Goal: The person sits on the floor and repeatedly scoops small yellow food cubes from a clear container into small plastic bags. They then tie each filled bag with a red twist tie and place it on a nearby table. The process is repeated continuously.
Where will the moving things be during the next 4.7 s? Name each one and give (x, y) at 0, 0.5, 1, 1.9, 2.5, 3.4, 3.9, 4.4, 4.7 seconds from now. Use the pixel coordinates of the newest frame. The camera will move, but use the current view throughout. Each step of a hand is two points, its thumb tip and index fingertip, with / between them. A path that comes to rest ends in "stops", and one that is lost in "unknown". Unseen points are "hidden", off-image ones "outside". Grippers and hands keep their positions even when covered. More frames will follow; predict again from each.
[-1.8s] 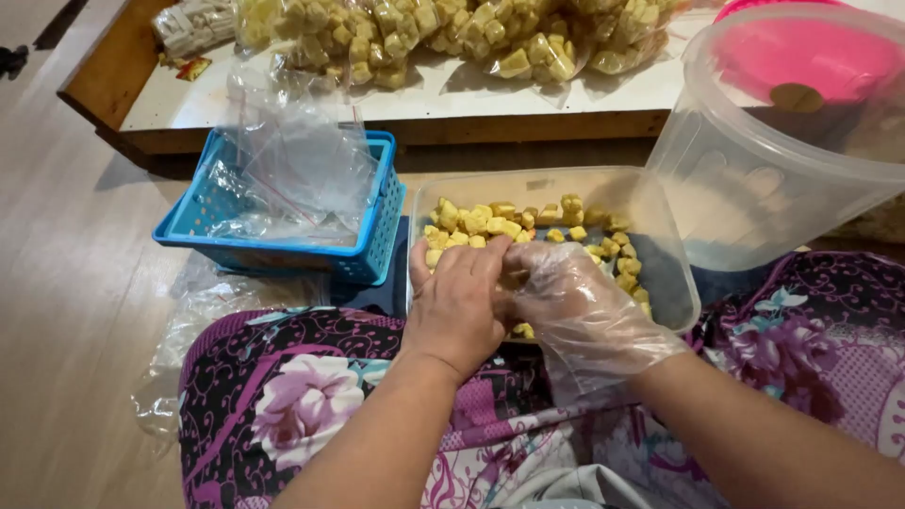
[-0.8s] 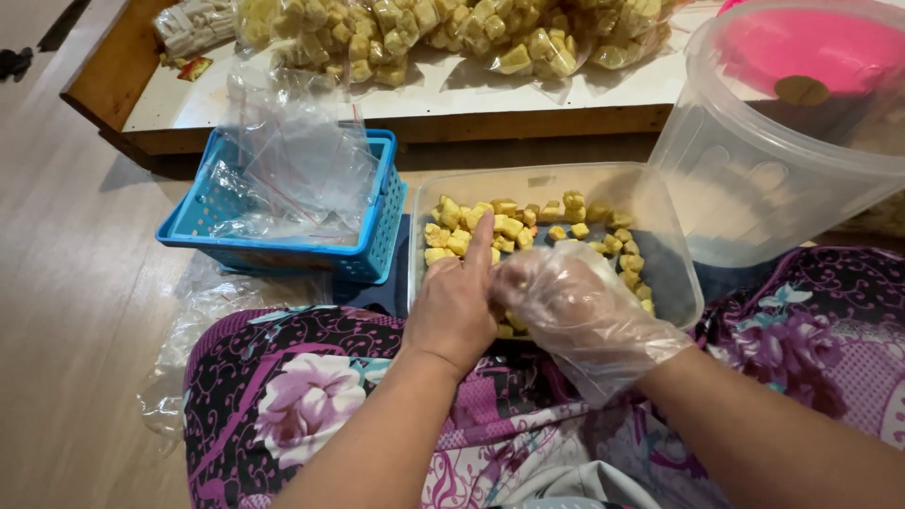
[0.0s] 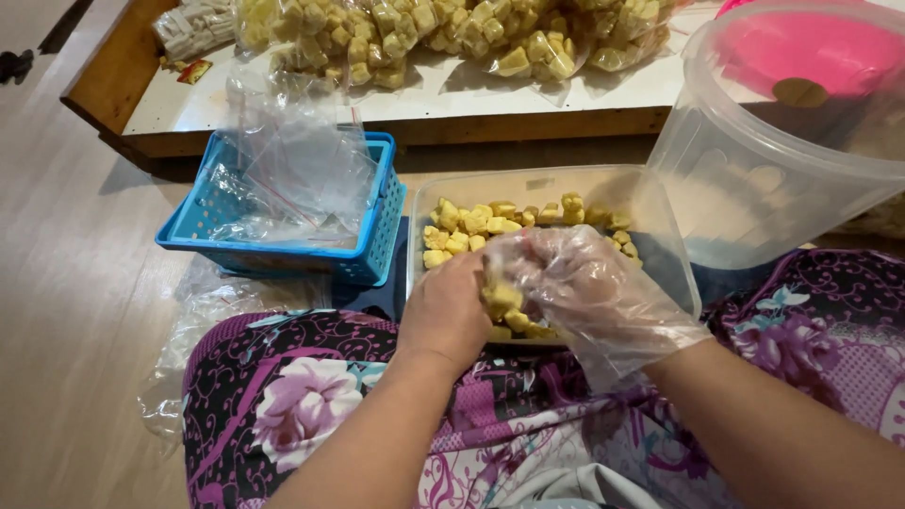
left hand: (479, 300)/(490, 278) (475, 295)/(482, 285) (483, 278)/(489, 272) (496, 312)/(484, 221) (475, 275)/(484, 236) (477, 268)/(486, 230) (468, 275)/(479, 231) (506, 300)/(482, 219) (515, 309)/(500, 235)
right hand: (502, 269)/(514, 282) (500, 243)/(513, 249) (504, 259)/(518, 238) (506, 277)/(485, 243) (509, 256)/(515, 266) (501, 244)/(512, 257) (513, 228)/(515, 250) (500, 268)/(477, 257) (501, 297)/(491, 293)

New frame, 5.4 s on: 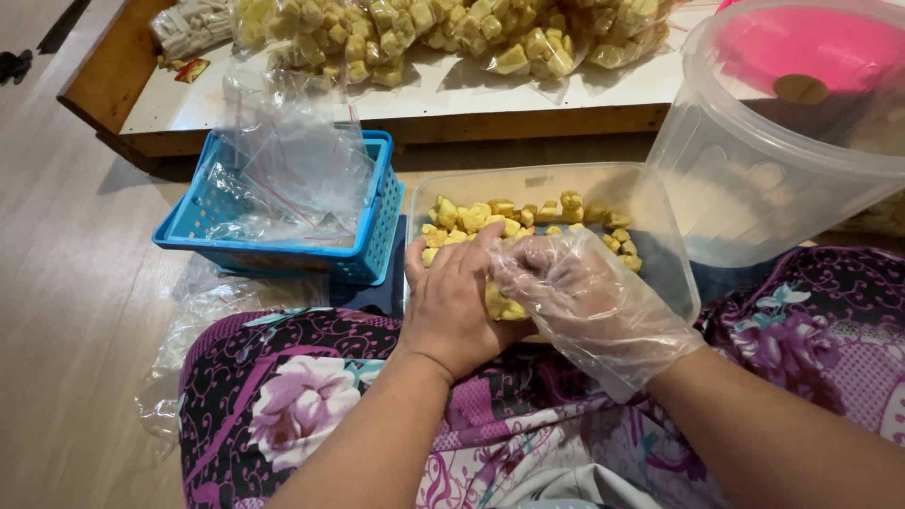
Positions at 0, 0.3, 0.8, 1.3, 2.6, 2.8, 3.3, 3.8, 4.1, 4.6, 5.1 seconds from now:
handful of yellow food cubes: hidden hidden (557, 301) (540, 255) (537, 249) hidden hidden hidden hidden hidden hidden
left hand: (539, 321)/(498, 226) (507, 298)/(493, 258) (490, 275)/(498, 255) (486, 293)/(479, 256) (505, 284)/(477, 278) (504, 290)/(477, 279) (504, 300)/(488, 277) (521, 323)/(496, 283) (531, 314)/(511, 274) (504, 314)/(510, 271) (504, 317)/(507, 265)
right hand: (490, 254)/(510, 298) (517, 243)/(529, 266) (557, 329)/(555, 294) (542, 271)/(537, 249) (522, 231)/(514, 213) (524, 259)/(501, 236) (511, 279)/(501, 266) (516, 263)/(515, 265) (494, 292)/(500, 294) (482, 295)/(494, 303) (486, 269)/(494, 287)

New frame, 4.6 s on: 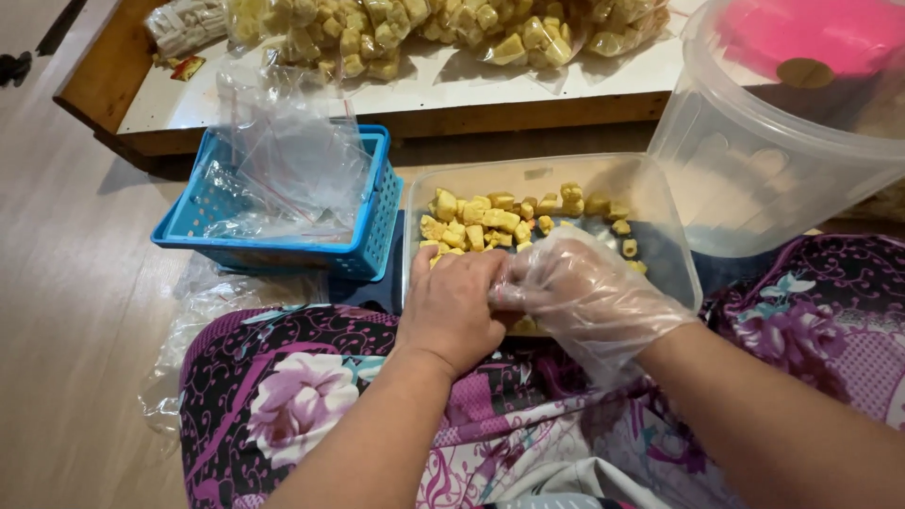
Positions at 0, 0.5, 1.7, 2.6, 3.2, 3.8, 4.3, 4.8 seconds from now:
small clear zip bag of yellow cubes: (501, 293) (498, 290) (506, 290) (491, 276) (495, 287) (498, 284) (509, 288) (510, 288)
left hand: (501, 310)/(506, 266) (501, 313)/(503, 261) (495, 301)/(494, 271) (516, 302)/(482, 278) (516, 318)/(501, 283) (481, 310)/(496, 246) (490, 295)/(498, 280) (494, 299)/(491, 297)
right hand: (477, 291)/(489, 299) (480, 265)/(490, 283) (542, 321)/(545, 327) (483, 265)/(466, 264) (483, 300)/(488, 293) (479, 278)/(491, 300) (545, 255)/(553, 244) (534, 307)/(539, 303)

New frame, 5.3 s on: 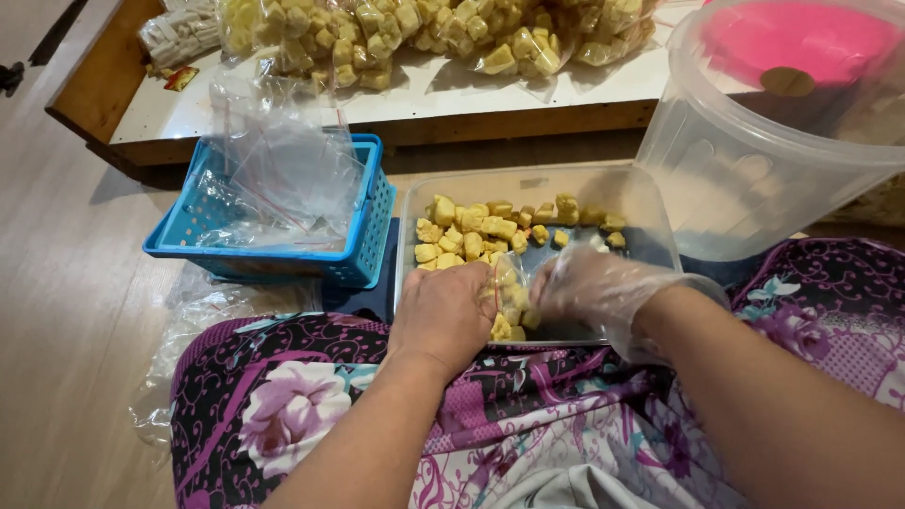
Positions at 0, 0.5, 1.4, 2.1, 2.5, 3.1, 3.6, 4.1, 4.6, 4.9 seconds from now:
small clear zip bag of yellow cubes: (505, 288) (489, 294) (496, 287) (493, 289) (492, 290) (488, 297) (488, 300) (486, 295) (504, 293) (505, 295)
left hand: (491, 301)/(484, 302) (499, 308)/(491, 292) (497, 309)/(487, 286) (495, 318)/(484, 286) (494, 313)/(488, 285) (488, 306)/(498, 290) (491, 312)/(495, 298) (490, 302)/(497, 286) stops
right hand: (528, 310)/(541, 315) (477, 311)/(480, 302) (513, 277)/(507, 263) (500, 281)/(491, 273) (474, 299)/(484, 278) (494, 293)/(485, 304) (489, 302)/(487, 312) (484, 302)/(477, 313) (528, 248)/(518, 246) (514, 278)/(510, 278)

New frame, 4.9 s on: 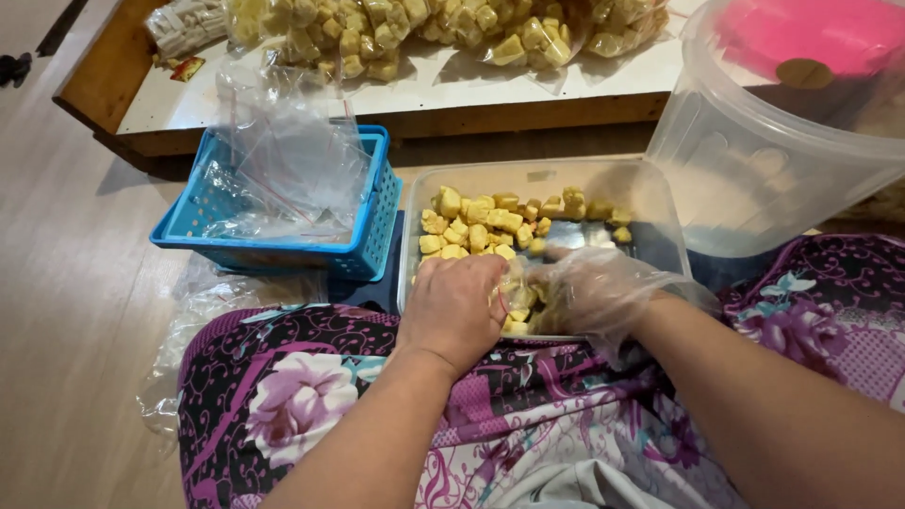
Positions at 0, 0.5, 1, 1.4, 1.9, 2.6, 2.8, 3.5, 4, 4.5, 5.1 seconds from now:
small clear zip bag of yellow cubes: (512, 290) (505, 285) (497, 272) (488, 276) (495, 281) (489, 283) (493, 264) (475, 243) (495, 258) (473, 234) (475, 223)
left hand: (504, 296)/(502, 279) (506, 302)/(495, 284) (505, 301)/(486, 276) (492, 302)/(486, 274) (505, 297)/(497, 274) (525, 296)/(493, 237) (540, 309)/(474, 207) (481, 239)/(463, 232) (498, 276)/(441, 227) (498, 273)/(454, 229) (489, 264)/(398, 205)
right hand: (521, 272)/(518, 272) (538, 316)/(547, 315) (513, 243)/(522, 229) (482, 274)/(476, 271) (507, 257)/(499, 252) (465, 285)/(470, 298) (498, 225)/(502, 240) (506, 248)/(518, 243) (515, 207)/(527, 207) (516, 207)/(516, 225) (518, 220)/(548, 233)

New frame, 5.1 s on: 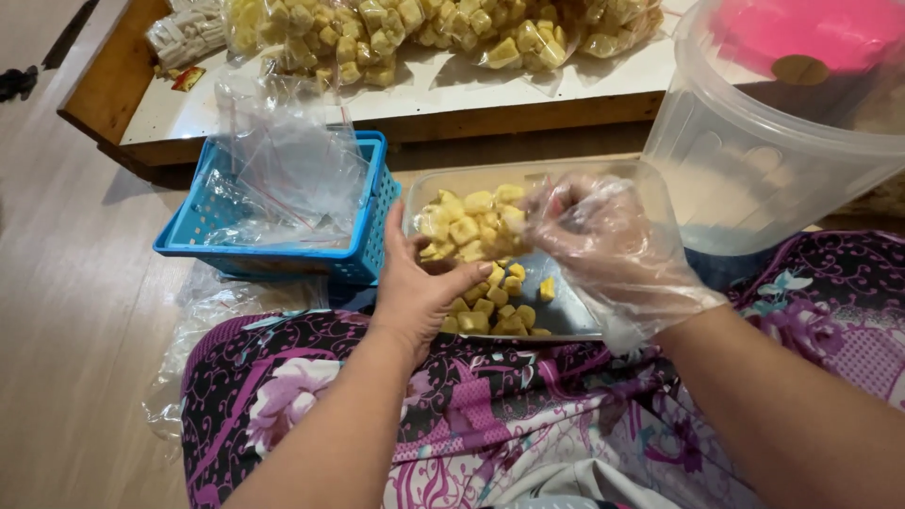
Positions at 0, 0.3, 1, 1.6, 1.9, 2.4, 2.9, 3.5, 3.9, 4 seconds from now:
small clear zip bag of yellow cubes: (471, 226) (495, 269) (484, 272) (474, 274) (475, 253) (486, 263) (488, 265) (481, 282) (489, 276) (490, 272)
left hand: (486, 267)/(395, 209) (520, 315)/(496, 263) (497, 304)/(472, 221) (499, 291)/(497, 268) (500, 281)/(458, 235) (509, 292)/(471, 254) (509, 294)/(472, 251) (513, 306)/(491, 256) (504, 296)/(488, 256) (505, 296)/(489, 259)
right hand: (513, 223)/(543, 236) (517, 262)/(518, 264) (490, 279)/(481, 260) (468, 283)/(460, 274) (561, 299)/(569, 263) (510, 325)/(521, 324) (534, 320)/(541, 315) (476, 293)/(474, 287) (507, 279)/(495, 263) (515, 267)/(508, 250)

